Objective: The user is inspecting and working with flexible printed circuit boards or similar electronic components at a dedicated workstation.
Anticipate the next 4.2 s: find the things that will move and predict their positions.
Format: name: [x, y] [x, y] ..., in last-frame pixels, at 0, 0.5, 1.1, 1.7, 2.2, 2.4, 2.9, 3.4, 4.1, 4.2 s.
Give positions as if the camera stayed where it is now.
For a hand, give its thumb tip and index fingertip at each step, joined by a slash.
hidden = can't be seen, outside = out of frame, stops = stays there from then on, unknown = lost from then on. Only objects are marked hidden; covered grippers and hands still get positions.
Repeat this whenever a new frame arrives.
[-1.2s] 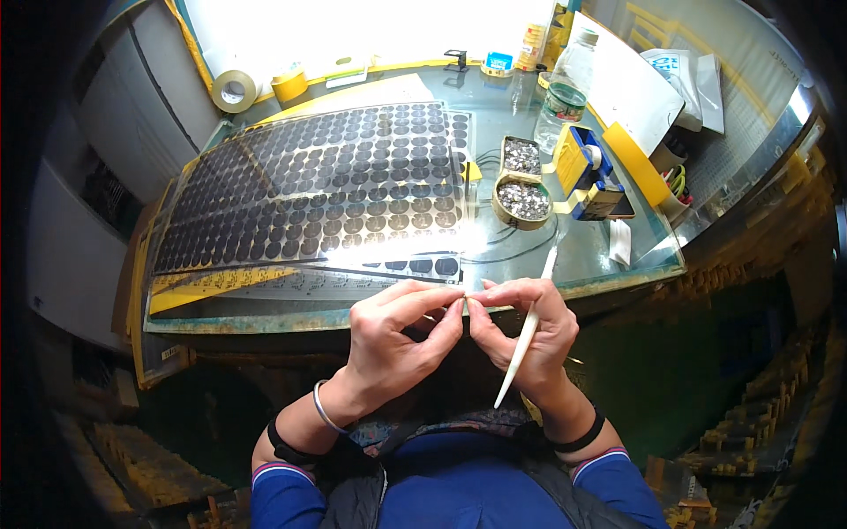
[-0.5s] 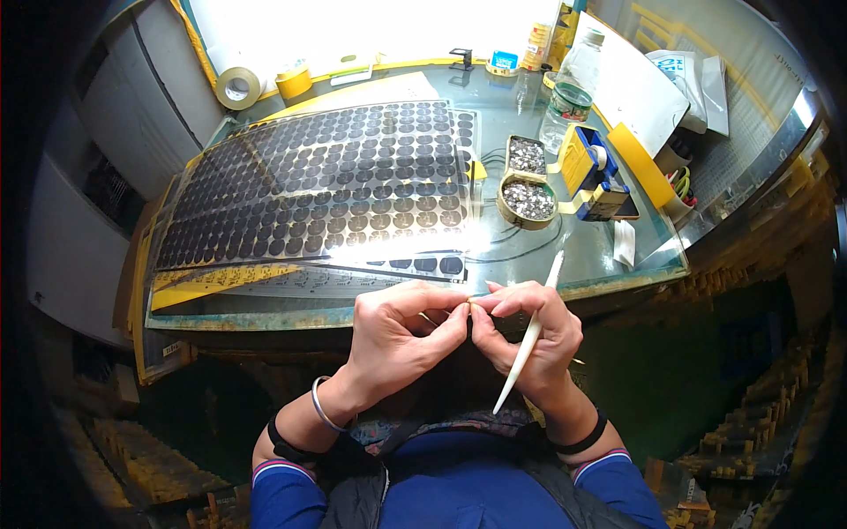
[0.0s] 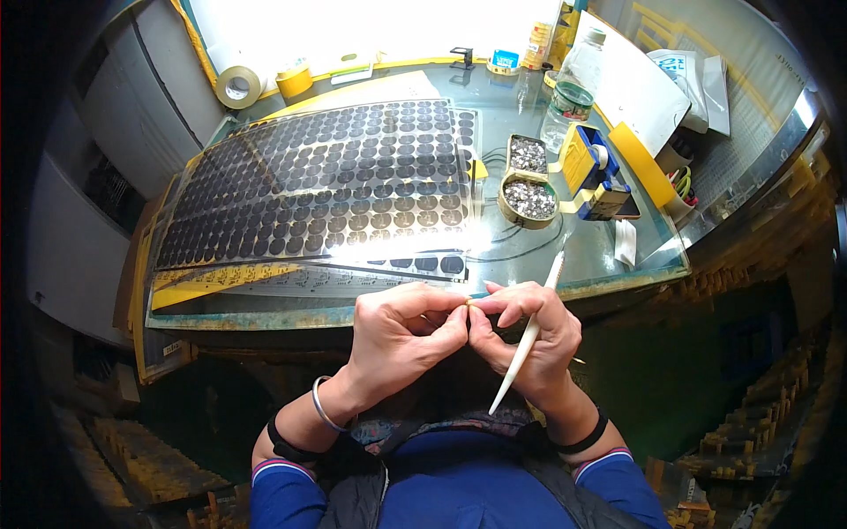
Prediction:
white pen-shaped craft knife: [527, 336] [529, 335] [528, 333] [572, 286] [568, 288] [567, 290] [557, 289] [554, 288] stops
tiny adhesive piece: [468, 303] [468, 305] [465, 308] [537, 246] [534, 247] [532, 249] [527, 249] [523, 250] hidden hidden
left hand: [463, 313]/[469, 298] [460, 309]/[468, 305] [452, 304]/[463, 310] [430, 254]/[431, 272] [516, 190]/[511, 186] [512, 197]/[515, 189] [529, 261]/[541, 252] [517, 291]/[513, 286] [527, 267]/[527, 261] [525, 268]/[523, 261]
right hand: [469, 314]/[501, 314] [470, 313]/[507, 321] [470, 315]/[507, 318] [534, 254]/[559, 261] [534, 257]/[559, 262] [532, 257]/[559, 263] [523, 265]/[553, 270] stops

